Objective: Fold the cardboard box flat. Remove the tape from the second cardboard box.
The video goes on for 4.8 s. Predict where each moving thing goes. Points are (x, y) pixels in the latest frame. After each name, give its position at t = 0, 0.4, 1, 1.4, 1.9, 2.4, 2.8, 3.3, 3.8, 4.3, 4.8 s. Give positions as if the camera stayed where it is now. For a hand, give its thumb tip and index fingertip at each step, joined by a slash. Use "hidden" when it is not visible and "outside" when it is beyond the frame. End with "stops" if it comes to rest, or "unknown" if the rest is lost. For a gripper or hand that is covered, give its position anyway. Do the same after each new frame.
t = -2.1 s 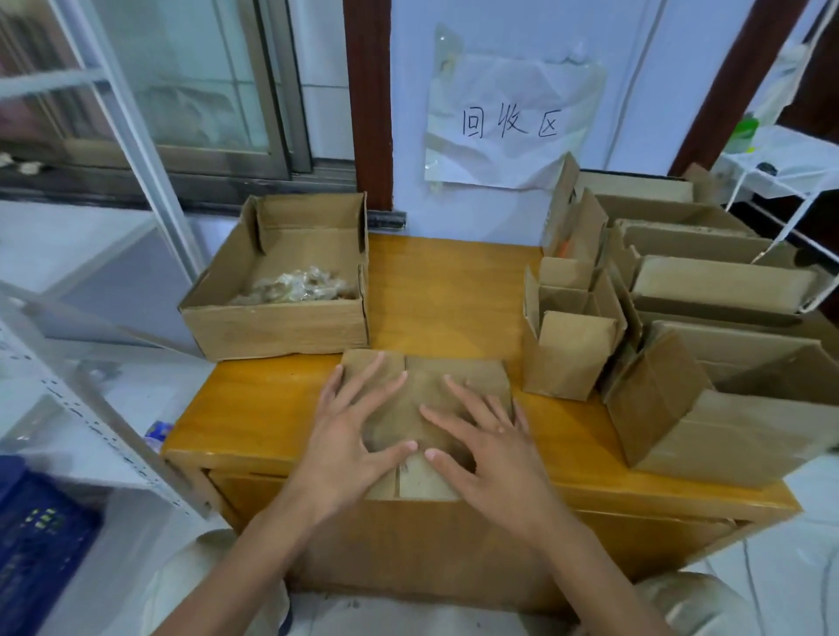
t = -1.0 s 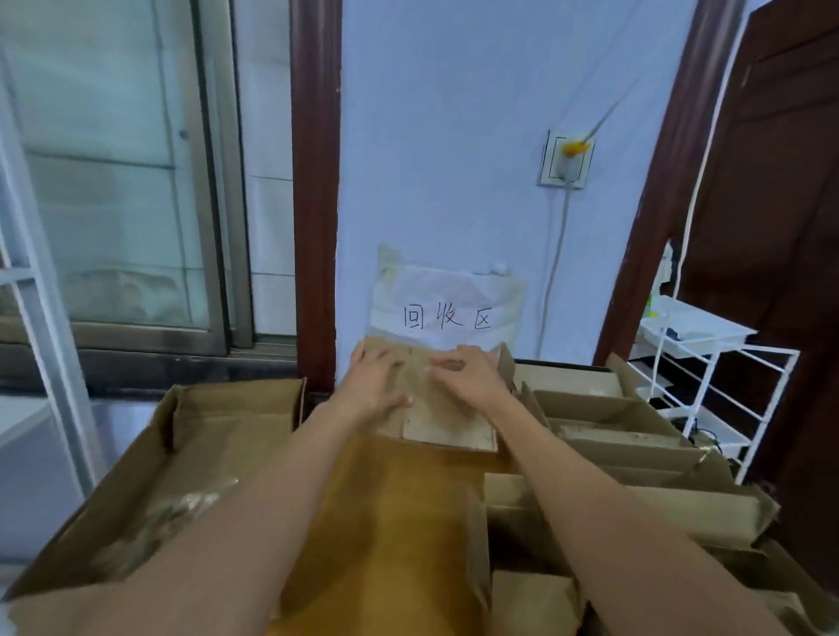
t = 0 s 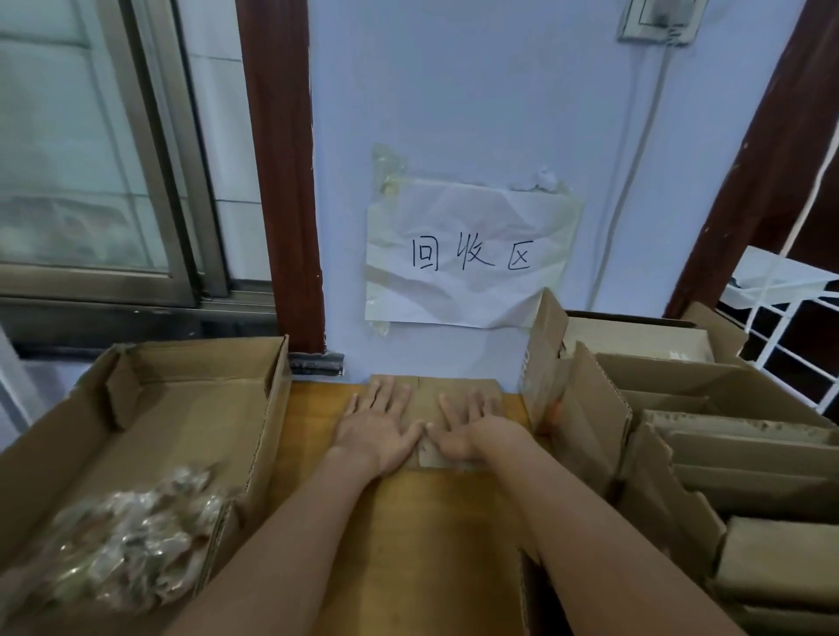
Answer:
small taped cardboard box: (544, 601) (544, 601) (544, 601) (544, 601) (544, 601) (544, 601) (544, 601) (544, 601) (489, 622) outside outside
large open cardboard tray with tape scraps: (144, 485) (144, 485) (191, 516) (151, 505) stops
left hand: (419, 415)/(404, 381) (314, 319)/(281, 314) (335, 399)/(316, 417) (427, 433)/(424, 417) (421, 426)/(426, 403) (424, 427)/(424, 404) (426, 430)/(423, 404) (513, 430)/(474, 432) outside outside unknown
right hand: (427, 424)/(445, 395) (433, 424)/(451, 394) (424, 427)/(445, 395) (436, 434)/(446, 396) (425, 425)/(447, 395) (425, 427)/(447, 396) (432, 426)/(447, 398) (483, 388)/(477, 402) outside/(635, 568) outside unknown

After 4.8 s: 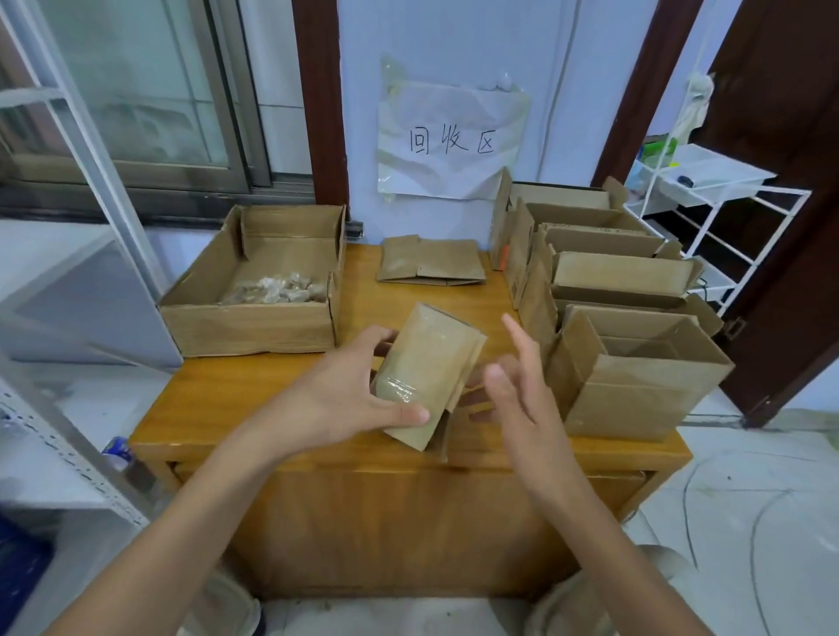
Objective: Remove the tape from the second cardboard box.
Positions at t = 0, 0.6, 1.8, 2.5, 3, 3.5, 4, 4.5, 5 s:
small taped cardboard box: (430, 374) (427, 391) (429, 391) (438, 398) (450, 409) (446, 417) (448, 425) (470, 489) (474, 520)
left hand: (433, 414)/(407, 339) (444, 442)/(435, 330) (441, 432)/(429, 338) (448, 436)/(438, 337) (449, 454)/(433, 358) (447, 462)/(433, 368) (454, 470)/(426, 375) (475, 428)/(449, 354) (424, 432)/(417, 429)
right hand: (487, 365)/(498, 315) (461, 403)/(483, 401) (456, 390)/(475, 384) (453, 387)/(495, 392) (476, 379)/(500, 409) (459, 389)/(507, 410) (493, 378)/(500, 417) (491, 397)/(472, 391) (456, 414)/(448, 429)

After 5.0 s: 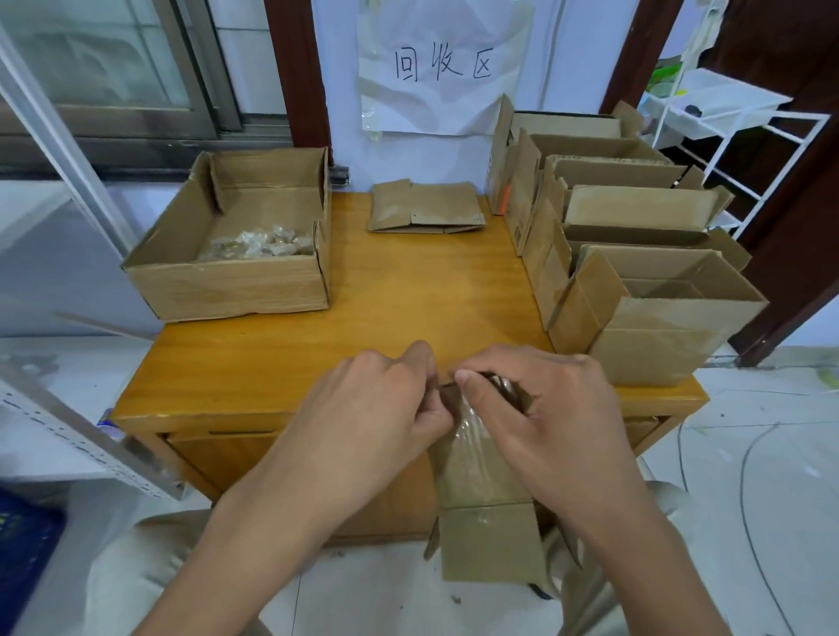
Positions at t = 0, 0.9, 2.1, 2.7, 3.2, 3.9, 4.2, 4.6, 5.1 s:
small taped cardboard box: (482, 472) (517, 452) (418, 351) (415, 343) (414, 353) (419, 353) (419, 355) (417, 358) (413, 364)
clear tape strip: (465, 409) (430, 390) (360, 308) (352, 292) (427, 271) (452, 296) (464, 307) stops
left hand: (432, 391)/(424, 388) (419, 414)/(416, 441) (346, 298)/(346, 339) (365, 303)/(359, 315) (460, 368)/(414, 310) (460, 367)/(414, 309) (467, 364)/(413, 303) (466, 371)/(413, 307) (464, 378)/(413, 314)
right hand: (468, 370)/(460, 387) (466, 355)/(454, 364) (406, 338)/(398, 275) (422, 298)/(415, 281) (454, 338)/(443, 306) (469, 313)/(487, 345) (474, 313)/(478, 348) (461, 352)/(453, 331) (455, 359)/(467, 337)

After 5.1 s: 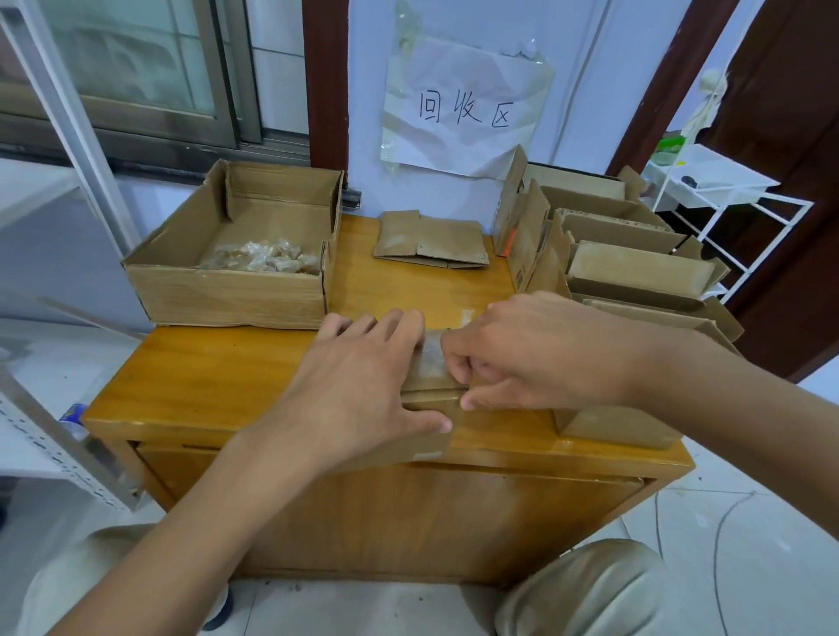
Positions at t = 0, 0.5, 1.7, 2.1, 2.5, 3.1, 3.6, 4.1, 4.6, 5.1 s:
clear tape strip: (464, 344) (461, 350) (475, 356) (467, 347) (469, 373) (478, 375) (481, 380) hidden hidden hidden
left hand: (459, 421)/(414, 349) (460, 425)/(418, 348) (465, 410)/(420, 337) (468, 415)/(422, 341) (462, 435)/(417, 312) (464, 375)/(444, 337) (454, 388)/(451, 323) (448, 388)/(445, 357) (451, 380)/(457, 343) (458, 389)/(444, 321)
right hand: (454, 401)/(468, 380) (466, 411)/(479, 403) (482, 390)/(477, 339) (458, 361)/(479, 385) (471, 380)/(494, 419) (472, 362)/(477, 383) (464, 390)/(448, 343) (459, 391)/(461, 357) (460, 369)/(476, 363) (464, 358)/(474, 371)

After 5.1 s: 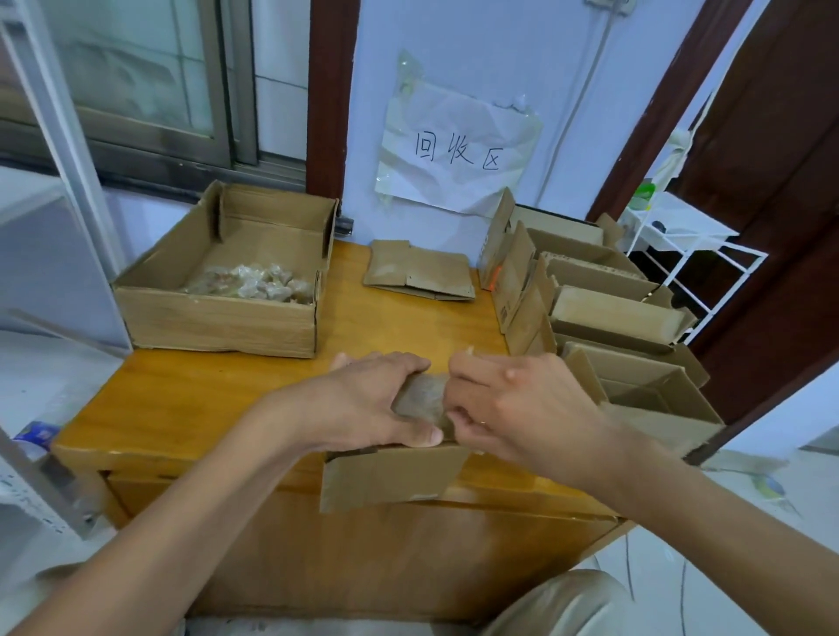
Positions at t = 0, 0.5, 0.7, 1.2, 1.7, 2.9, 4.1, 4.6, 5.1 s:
small taped cardboard box: (397, 446) (403, 443) (409, 441) (412, 437) (421, 436) (431, 422) (431, 430) stops
clear tape strip: hidden (480, 409) (478, 404) (486, 424) (498, 432) (488, 416) (502, 434) (502, 429) (499, 424)
left hand: (449, 428)/(436, 358) (457, 427)/(432, 384) (453, 422)/(432, 381) (460, 423)/(438, 380) (458, 399)/(456, 357) (481, 412)/(455, 361) (481, 418)/(450, 374) stops
right hand: (456, 399)/(465, 410) (445, 389)/(455, 399) (469, 377)/(474, 393) (450, 392)/(460, 392) (470, 391)/(480, 403) (471, 391)/(471, 383) (474, 400)/(477, 396) (465, 387)/(468, 394) (476, 392)/(461, 374)

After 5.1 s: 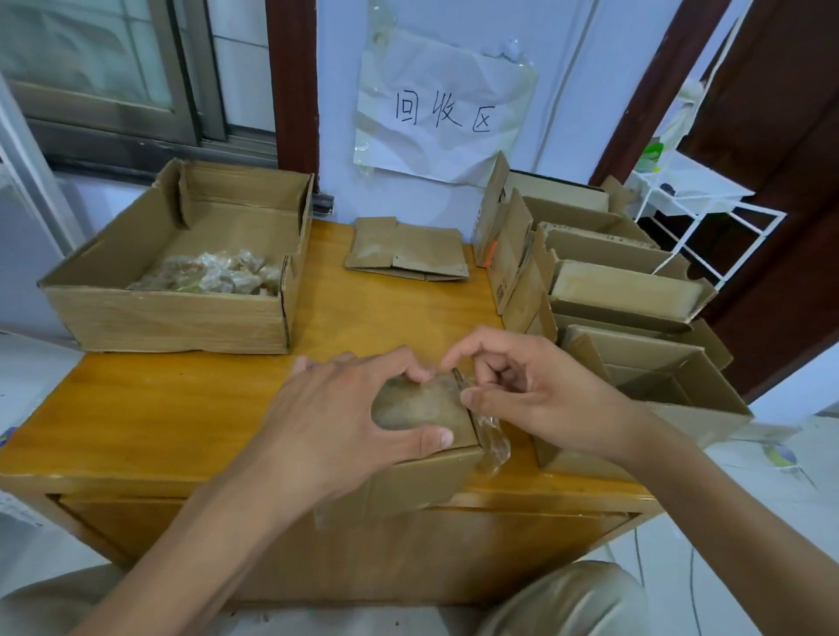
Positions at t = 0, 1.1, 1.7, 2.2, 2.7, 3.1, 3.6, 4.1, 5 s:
small taped cardboard box: (406, 443) (396, 450) (400, 465) (396, 454) (404, 445) (409, 408) (402, 447) (410, 436) (397, 437)
clear tape strip: (490, 433) (466, 438) (461, 463) (483, 443) (517, 499) (486, 422) hidden hidden hidden
left hand: (459, 431)/(430, 375) (427, 455)/(416, 388) (457, 533)/(436, 396) (401, 566)/(373, 401) (429, 585)/(448, 490) (422, 556)/(423, 368) (419, 510)/(406, 374) (443, 487)/(414, 355) (443, 460)/(416, 326)
right hand: (462, 394)/(444, 375) (460, 398)/(447, 382) (454, 396)/(466, 455) (499, 387)/(482, 424) (518, 363)/(478, 379) (423, 459)/(489, 315) (440, 483)/(449, 412) (464, 453)/(494, 456) (443, 423)/(472, 418)

